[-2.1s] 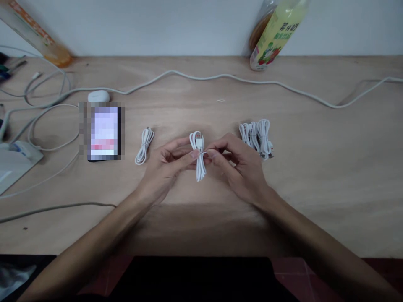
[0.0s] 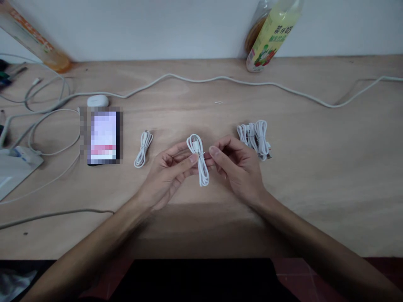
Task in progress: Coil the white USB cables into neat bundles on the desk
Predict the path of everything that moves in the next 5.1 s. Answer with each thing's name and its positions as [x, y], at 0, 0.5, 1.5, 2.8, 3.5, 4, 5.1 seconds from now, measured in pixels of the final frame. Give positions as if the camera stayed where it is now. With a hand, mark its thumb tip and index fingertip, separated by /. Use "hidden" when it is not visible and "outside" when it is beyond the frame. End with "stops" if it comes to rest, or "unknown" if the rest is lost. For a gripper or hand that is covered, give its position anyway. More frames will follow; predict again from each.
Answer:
coiled white USB cable: [200, 158] [196, 160] [194, 161] [193, 158] [191, 156] [192, 156] [196, 154]
left hand: [205, 157]/[202, 145] [200, 155]/[204, 151] [201, 154]/[205, 160] [198, 154]/[204, 148] [197, 152]/[201, 151] [197, 152]/[201, 151] [199, 152]/[203, 140]
right hand: [207, 147]/[210, 156] [208, 153]/[205, 153] [211, 152]/[201, 149] [205, 158]/[193, 156] [202, 164]/[188, 161] [203, 166]/[189, 164] [201, 163]/[205, 149]

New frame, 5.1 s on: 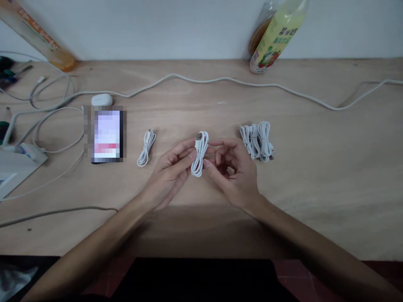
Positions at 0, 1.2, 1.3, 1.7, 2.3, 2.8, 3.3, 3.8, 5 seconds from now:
left hand: [204, 151]/[207, 140] [211, 162]/[210, 149] [212, 162]/[210, 148] [211, 161]/[209, 150] [211, 163]/[210, 149] [211, 162]/[208, 149] [202, 152]/[196, 141] [204, 153]/[196, 136] [194, 139]/[195, 139]
right hand: [204, 163]/[209, 148] [204, 167]/[210, 150] [204, 168]/[210, 150] [206, 169]/[211, 150] [206, 168]/[210, 150] [205, 168]/[211, 151] [199, 170]/[206, 143] [206, 160]/[208, 147] [210, 149]/[210, 150]

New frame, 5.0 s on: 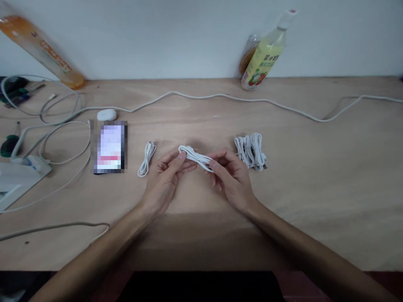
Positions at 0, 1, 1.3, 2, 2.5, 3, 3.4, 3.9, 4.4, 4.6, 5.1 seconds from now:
coiled white USB cable: [196, 158] [196, 174] [240, 152] [252, 155] [252, 152] [251, 152] hidden hidden hidden hidden hidden
coiled white USB cable: [147, 159] [147, 159] [147, 159] [147, 159] [147, 159] [147, 159] [147, 157] [178, 156] [195, 170] [191, 171] [197, 170]
left hand: [191, 151]/[193, 150] [198, 165]/[197, 151] [196, 161]/[199, 151] [193, 160]/[195, 155] [191, 160]/[192, 157] [180, 156]/[185, 153] [150, 163]/[140, 148] [175, 164]/[176, 149] [209, 177]/[200, 161] [206, 176]/[200, 166] [199, 167]/[202, 176]
right hand: [206, 160]/[206, 161] [191, 175]/[195, 182] [234, 151]/[242, 162] [249, 150]/[253, 154] [249, 151]/[251, 158] [244, 156]/[248, 152] [208, 182]/[209, 189] [196, 174]/[194, 174] [205, 166]/[202, 166] [204, 168]/[201, 168] [204, 178]/[199, 174]

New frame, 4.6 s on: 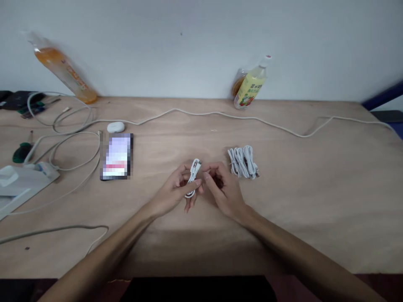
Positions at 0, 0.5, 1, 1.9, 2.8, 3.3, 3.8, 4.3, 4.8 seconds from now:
coiled white USB cable: [193, 177] [198, 176] [199, 176] [201, 179] [204, 179] [202, 178] [207, 177] [200, 175] [199, 175]
white twist tie: hidden hidden [199, 177] [201, 180] [206, 181] [205, 180] [204, 178] stops
left hand: [206, 181]/[200, 173] [200, 172]/[202, 181] [202, 173]/[205, 175] [204, 177]/[206, 177] [209, 181]/[209, 180] [206, 178]/[206, 179] [202, 184]/[207, 178] [204, 174]/[203, 176] [203, 173]/[203, 175]
right hand: [204, 175]/[201, 175] [203, 183]/[200, 180] [200, 182]/[201, 181] [203, 182]/[201, 181] [207, 177]/[210, 185] [202, 173]/[206, 184] [203, 178]/[210, 186] [206, 170]/[207, 174] [205, 175]/[204, 182]

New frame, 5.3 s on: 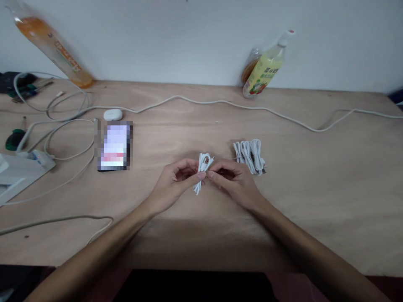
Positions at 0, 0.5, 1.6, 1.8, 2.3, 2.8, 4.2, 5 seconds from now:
coiled white USB cable: [203, 171] [204, 173] [201, 168] [201, 168] [200, 166] [200, 166] [201, 166] [194, 164]
left hand: [208, 174]/[207, 173] [209, 176]/[210, 174] [207, 170]/[204, 166] [205, 166]/[204, 166] [203, 164]/[203, 165] [202, 164]/[200, 166] [206, 167]/[200, 169] [206, 170]/[187, 172]
right hand: [205, 172]/[207, 183] [210, 173]/[214, 186] [208, 170]/[212, 181] [208, 166]/[209, 178] [203, 170]/[205, 173] [203, 169]/[204, 172] [203, 170]/[207, 175] [208, 173]/[203, 177]

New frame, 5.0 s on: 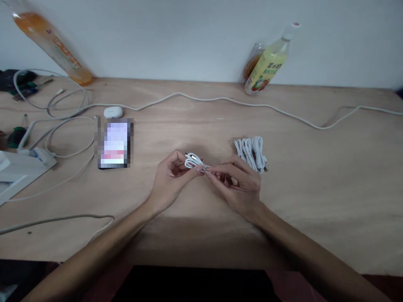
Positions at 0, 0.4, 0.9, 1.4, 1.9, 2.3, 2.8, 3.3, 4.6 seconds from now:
coiled white USB cable: [195, 162] [196, 163] [180, 160] [171, 163] [184, 166] [186, 168] stops
white twist tie: [205, 170] [198, 175] [195, 179] [201, 170] [205, 166] [203, 167] [206, 168] [207, 170] [203, 166]
left hand: [207, 167]/[187, 170] [206, 164]/[188, 169] [184, 148]/[179, 149] [195, 159]/[186, 159] [207, 172]/[203, 171] [211, 171]/[203, 173] [210, 170]/[201, 178] [213, 170]/[198, 179] [212, 170]/[199, 176]
right hand: [209, 171]/[204, 175] [203, 177]/[197, 180] [202, 180]/[197, 183] [212, 170]/[205, 173] [213, 167]/[210, 166] [210, 168]/[206, 171] [210, 170]/[207, 172] stops

